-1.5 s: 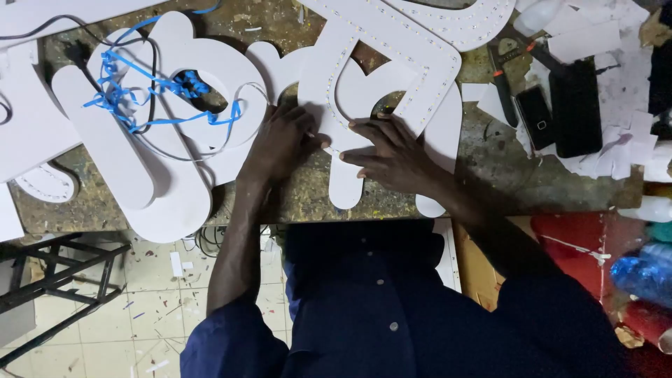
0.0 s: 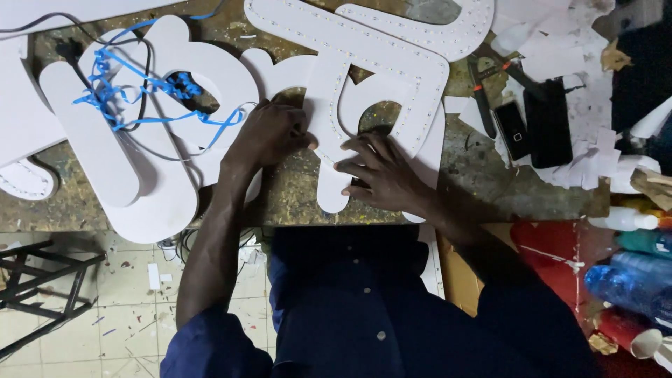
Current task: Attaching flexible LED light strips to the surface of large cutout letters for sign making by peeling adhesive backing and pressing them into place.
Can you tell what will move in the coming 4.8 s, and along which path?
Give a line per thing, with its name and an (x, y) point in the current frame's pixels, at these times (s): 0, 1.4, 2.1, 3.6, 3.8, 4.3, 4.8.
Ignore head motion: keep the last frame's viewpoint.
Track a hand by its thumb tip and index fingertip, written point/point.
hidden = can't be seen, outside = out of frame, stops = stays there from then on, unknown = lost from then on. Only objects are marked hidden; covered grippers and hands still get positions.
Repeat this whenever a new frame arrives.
white P-shaped cutout letter: (357, 58) (339, 73) (347, 68) (333, 98) (333, 90) (333, 92) (324, 108)
white flexible LED strip: (323, 158) (323, 154) (343, 157) (334, 154) (331, 153) (289, 137) (346, 166)
tangled blue adhesive backing: (121, 92) (121, 92) (121, 92) (121, 92) (121, 92) (164, 97) (151, 95)
left hand: (310, 142)/(299, 137) (319, 150)/(318, 140) (337, 153)/(333, 151) (316, 154)/(307, 151) (309, 155)/(299, 156) (185, 90)/(180, 87) (333, 183)/(326, 162)
right hand: (345, 189)/(339, 171) (360, 181)/(331, 162) (393, 171)/(368, 161) (371, 173)/(355, 161) (372, 165)/(359, 157) (383, 168)/(368, 165) (376, 166)/(362, 163)

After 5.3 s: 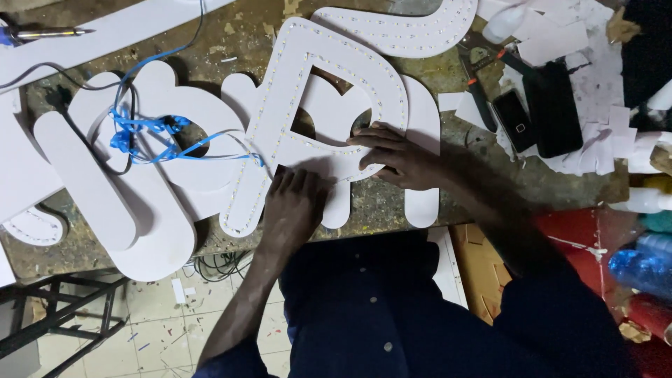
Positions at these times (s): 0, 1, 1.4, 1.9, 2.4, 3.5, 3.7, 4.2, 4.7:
white flexible LED strip: (341, 178) (341, 178) (332, 174) (329, 169) (325, 168) (287, 157) (277, 154) stops
left hand: (330, 188)/(317, 183) (332, 183)/(329, 182) (319, 176)/(320, 177) (308, 168)/(306, 166) (306, 168)/(306, 166) (260, 159)/(267, 148) (260, 154)/(265, 146) (263, 151)/(269, 146) (261, 152)/(265, 153)
right hand: (370, 175)/(363, 169) (357, 175)/(355, 174) (357, 177)/(357, 176) (364, 177)/(357, 176) (356, 184)/(351, 178) (317, 181)/(309, 166) (299, 182)/(283, 161) (293, 173)/(277, 157) (299, 169)/(293, 143)

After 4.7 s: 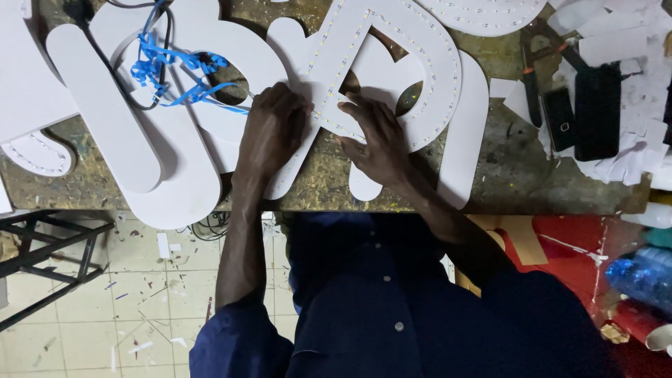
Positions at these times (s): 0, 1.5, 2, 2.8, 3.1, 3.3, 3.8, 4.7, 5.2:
white P-shaped cutout letter: (359, 82) (394, 82) (392, 84) (392, 83) (389, 80) stops
white flexible LED strip: (317, 113) (373, 115) (372, 123) (367, 125) (362, 127) (357, 126) (363, 117) (355, 78) (355, 51)
tangled blue adhesive backing: (166, 65) (166, 65) (166, 65) (166, 65) (166, 65) (166, 65) (166, 65) (226, 60) outside
left hand: (302, 111)/(306, 112) (360, 117)/(362, 119) (376, 122)/(362, 133) (370, 124)/(357, 132) (359, 126)/(352, 128) (346, 127)/(341, 123) (354, 114)/(355, 105) (331, 34)/(345, 31) outside
right hand: (338, 135)/(340, 106) (406, 128)/(386, 117) (403, 125)/(386, 122) (389, 128)/(373, 121) (391, 134)/(372, 131) (390, 134)/(372, 134) (385, 134)/(368, 128) (396, 137)/(366, 125) (391, 140)/(368, 129)

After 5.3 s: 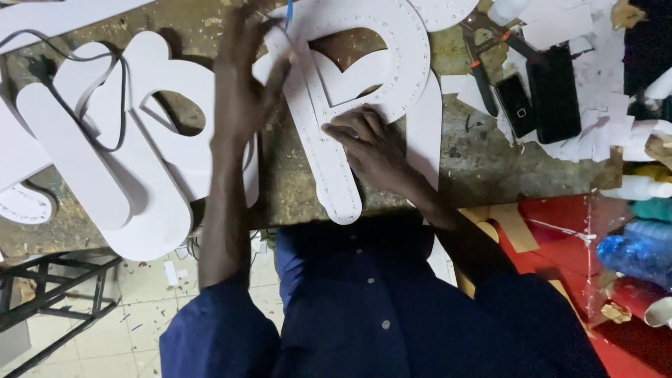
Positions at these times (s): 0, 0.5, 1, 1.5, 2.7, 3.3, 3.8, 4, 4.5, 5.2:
white flexible LED strip: (304, 79) (305, 86) (307, 77) (299, 75) (299, 96) stops
left hand: (290, 55)/(282, 21) (319, 134)/(313, 128) (324, 139)/(318, 131) (318, 148)/(317, 147) (312, 145)/(312, 147) (320, 160)/(319, 139) (323, 170)/(319, 141) (324, 172)/(319, 139) (327, 173)/(321, 142) (321, 160)/(321, 142)
right hand: (349, 149)/(325, 135) (353, 139)/(340, 112) (349, 95)/(341, 86) (300, 107)/(310, 106) (282, 71)/(276, 38) (283, 62)/(275, 36) (285, 59)/(274, 38) (283, 61)/(274, 39) (286, 61)/(276, 49) (284, 63)/(272, 40)

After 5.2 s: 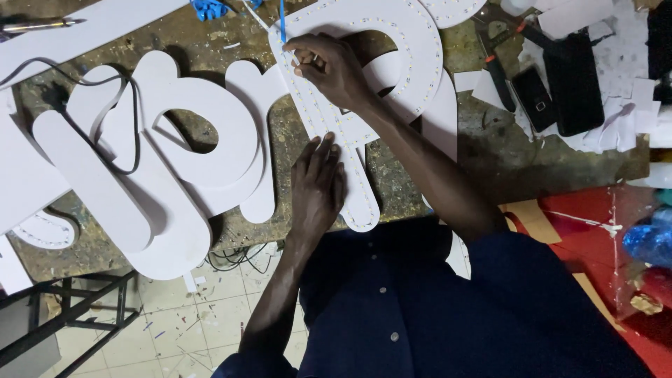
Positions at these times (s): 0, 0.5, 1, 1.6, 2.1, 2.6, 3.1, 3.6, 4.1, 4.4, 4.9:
white P-shaped cutout letter: (349, 97) (346, 103) (344, 101) (353, 113) (352, 127) (354, 128) stops
white flexible LED strip: (313, 97) (305, 94) (292, 73) outside (297, 52) (309, 18) (301, 44) (306, 49) (315, 52) (313, 53) (336, 38)
tangled blue adhesive backing: (226, 8) (226, 8) (226, 8) (226, 8) (226, 8) outside outside stops
left hand: (340, 166)/(339, 148) (338, 169)/(338, 149) (336, 153)/(335, 146) (322, 100)/(306, 72) (316, 104)/(305, 81) (324, 102)/(315, 82) (305, 66)/(289, 46) (307, 59)/(295, 55) (306, 61)/(305, 61) (307, 67)/(307, 64) (346, 69)/(335, 44)
right hand: (296, 69)/(284, 47) (296, 52)/(279, 31) (282, 43)/(270, 20) outside (303, 63)/(296, 40) outside (305, 22)/(287, 18) (323, 39)/(319, 47) (330, 43)/(325, 52) (330, 42)/(323, 53) (345, 39)/(346, 48)

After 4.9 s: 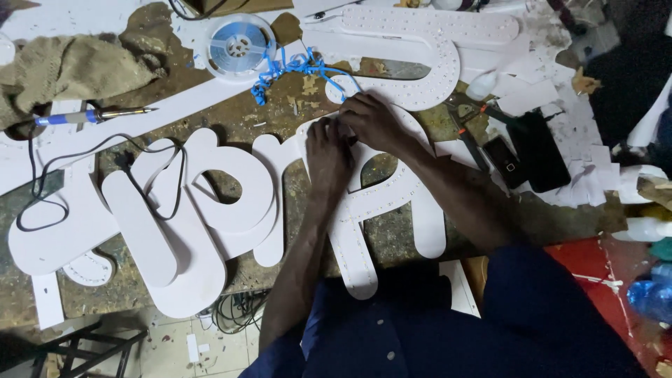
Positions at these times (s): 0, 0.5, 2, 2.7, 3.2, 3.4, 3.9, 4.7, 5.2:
white P-shaped cutout letter: (357, 184) (348, 192) (327, 189) (329, 192) (327, 187) (328, 185) (327, 187) stops
white flexible LED strip: (338, 118) (347, 114) (299, 118) (313, 114) (325, 109) (327, 109) (341, 114) (352, 114) (354, 114)
tangled blue adhesive backing: (291, 68) (309, 74) (315, 79) stops
round LED strip reel: (238, 47) (263, 54) (269, 57) stops
left hand: (347, 139)/(338, 122) (327, 150)/(326, 125) (298, 155)/(284, 129) (305, 156)/(300, 134) (334, 138)/(322, 115) (333, 137)/(324, 113) (333, 137)/(330, 117) (335, 135)/(335, 111) (339, 138)/(345, 110)
right hand: (345, 118)/(345, 124) (383, 93)/(375, 95) (309, 98)/(301, 102) (329, 111)/(325, 102) (334, 108)/(332, 105) (335, 111)/(333, 108) (349, 119)/(338, 112) (370, 121)/(367, 122) (367, 129)/(360, 127)

